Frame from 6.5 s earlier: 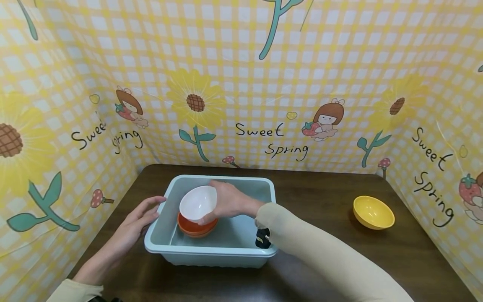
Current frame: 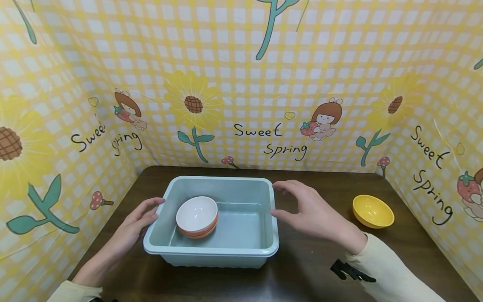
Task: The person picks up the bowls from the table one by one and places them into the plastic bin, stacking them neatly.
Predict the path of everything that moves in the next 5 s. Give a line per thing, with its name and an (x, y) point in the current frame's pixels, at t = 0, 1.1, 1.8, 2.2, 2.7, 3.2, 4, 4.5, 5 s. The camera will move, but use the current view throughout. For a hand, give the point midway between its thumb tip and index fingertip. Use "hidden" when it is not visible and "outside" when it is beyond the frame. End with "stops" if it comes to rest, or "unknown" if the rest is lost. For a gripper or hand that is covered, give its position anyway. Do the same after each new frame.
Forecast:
right hand: (264, 198) (306, 201) (340, 204) (358, 208) (367, 209) (366, 210) (365, 210) (364, 211) (361, 210)

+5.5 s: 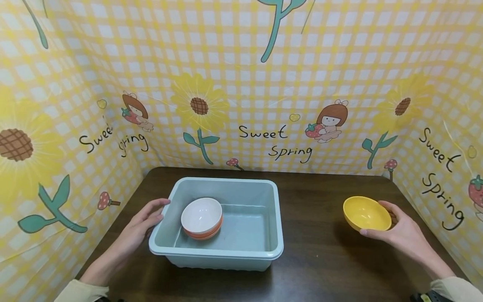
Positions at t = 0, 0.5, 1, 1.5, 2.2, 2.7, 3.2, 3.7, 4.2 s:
yellow bowl: (367, 216) (360, 215) (353, 214) (347, 214) (339, 211) (331, 206) (318, 200) (300, 196) (280, 193)
right hand: (360, 214) (353, 214) (346, 213) (340, 212) (331, 210) (323, 204) (312, 198) (294, 195) (275, 192)

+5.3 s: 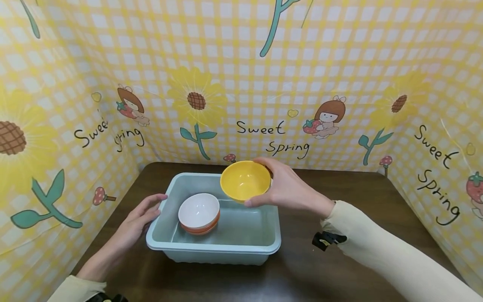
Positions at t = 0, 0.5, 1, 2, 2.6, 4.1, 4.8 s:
yellow bowl: (246, 181) (228, 180) (216, 182) (202, 191) (199, 197) (196, 208) (196, 210)
right hand: (240, 180) (224, 178) (212, 178) (200, 186) (197, 193) (193, 207) (193, 208)

